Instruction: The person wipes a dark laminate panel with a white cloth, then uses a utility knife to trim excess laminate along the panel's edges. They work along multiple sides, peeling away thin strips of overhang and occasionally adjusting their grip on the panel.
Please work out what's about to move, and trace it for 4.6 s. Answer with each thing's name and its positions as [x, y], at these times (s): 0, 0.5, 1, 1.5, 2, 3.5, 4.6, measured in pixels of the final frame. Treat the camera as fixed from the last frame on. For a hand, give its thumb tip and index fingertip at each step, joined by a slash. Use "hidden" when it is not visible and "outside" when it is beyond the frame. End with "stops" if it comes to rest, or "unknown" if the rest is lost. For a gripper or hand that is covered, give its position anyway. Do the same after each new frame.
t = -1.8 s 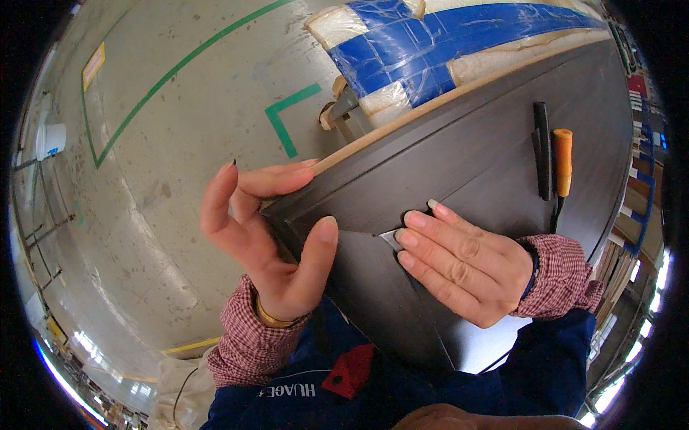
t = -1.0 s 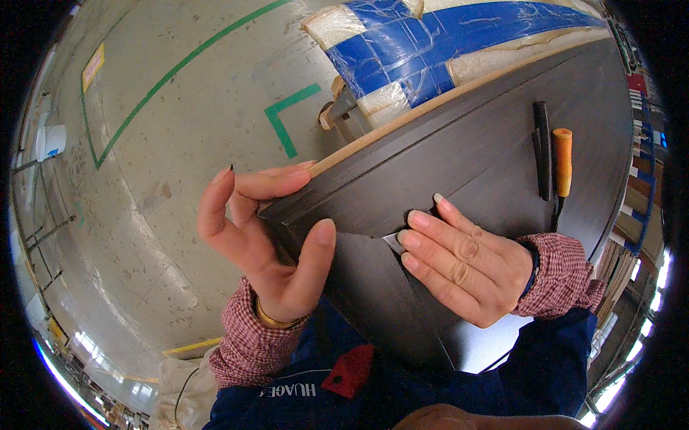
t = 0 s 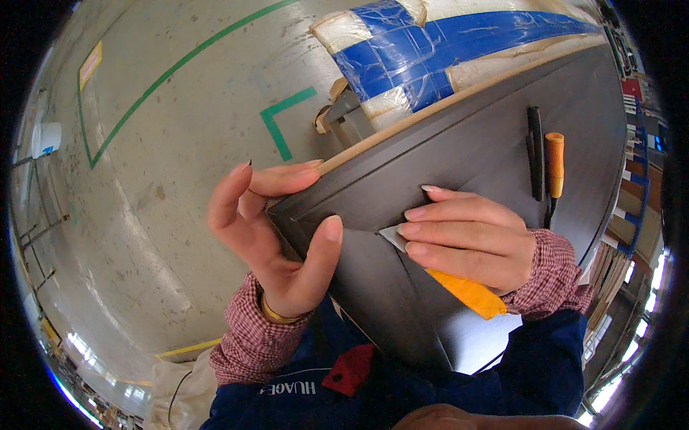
utility knife with yellow-wrapped handle: [447, 278] [453, 279] [439, 278] [422, 288] [412, 281] [472, 261] [453, 282]
left hand: [329, 224]/[231, 160] [317, 227]/[220, 165] [325, 230]/[240, 175] [326, 237]/[240, 178] [324, 239]/[234, 181] [322, 233]/[234, 172] [326, 234]/[233, 172]
right hand: [437, 267]/[411, 246] [438, 268]/[411, 249] [428, 267]/[399, 247] [424, 277]/[402, 253] [410, 272]/[398, 259] [434, 256]/[414, 235] [425, 276]/[397, 244]

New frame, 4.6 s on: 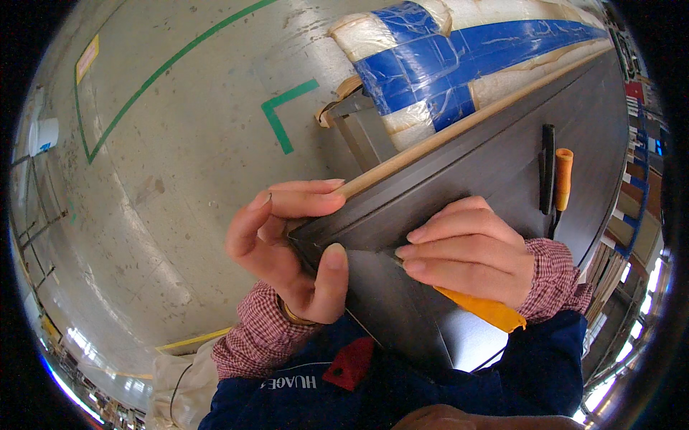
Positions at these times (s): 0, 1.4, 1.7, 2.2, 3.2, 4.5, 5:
utility knife with yellow-wrapped handle: [461, 298] [426, 291] [426, 291] [428, 293] [492, 273] [474, 280] [474, 279]
left hand: [340, 250]/[245, 192] [337, 253]/[247, 195] [336, 251]/[245, 193] [332, 255]/[242, 194] [380, 333]/[367, 273] [384, 329]/[376, 273] [389, 327]/[386, 271]
right hand: [435, 289]/[410, 261] [433, 285]/[419, 273] [433, 291]/[428, 270] [432, 292]/[428, 276] [447, 266]/[450, 257] [431, 269]/[429, 255] [434, 268]/[433, 260]

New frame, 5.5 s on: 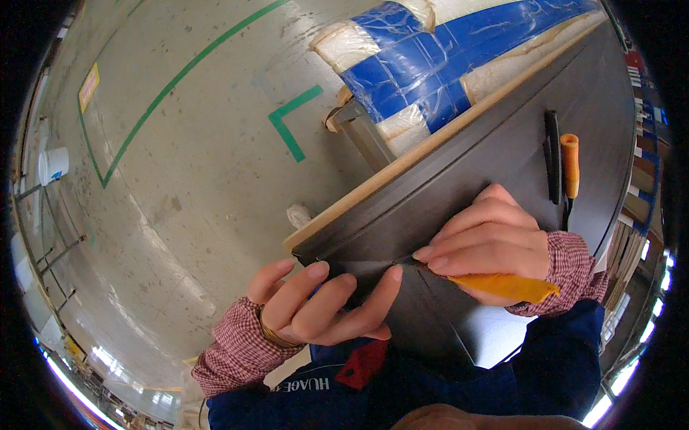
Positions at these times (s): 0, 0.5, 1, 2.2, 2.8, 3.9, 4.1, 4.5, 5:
utility knife with yellow-wrapped handle: [482, 282] [481, 283] [478, 288] [475, 295] [481, 280] [482, 286] [480, 284] [484, 287] [477, 302]

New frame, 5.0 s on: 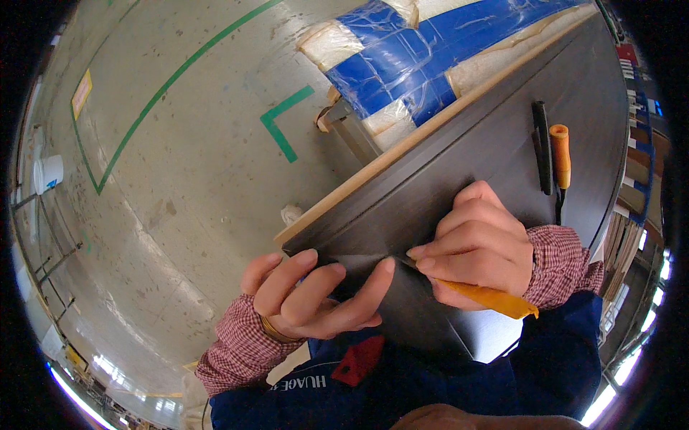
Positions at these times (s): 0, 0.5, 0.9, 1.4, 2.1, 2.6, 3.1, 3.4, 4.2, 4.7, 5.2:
utility knife with yellow-wrapped handle: [472, 291] [472, 288] [477, 285] [478, 284] [474, 286] [474, 287] [468, 285] [465, 279] [448, 296] [479, 275] [445, 299]
left hand: [385, 317]/[381, 273] [386, 320]/[381, 273] [386, 319]/[382, 274] [385, 319]/[382, 273] [382, 319]/[380, 274] [380, 317]/[379, 273] [382, 330]/[380, 287] [378, 317]/[375, 273] [382, 325]/[378, 285] [383, 329]/[378, 285] [372, 311]/[372, 293]
right hand: [430, 273]/[423, 265] [431, 272]/[424, 264] [432, 272]/[426, 264] [432, 271]/[425, 263] [429, 273]/[422, 264] [427, 275]/[422, 264] [446, 277]/[430, 263] [441, 270]/[428, 260] [437, 282]/[417, 267] [459, 272]/[430, 256] [439, 285]/[412, 275]

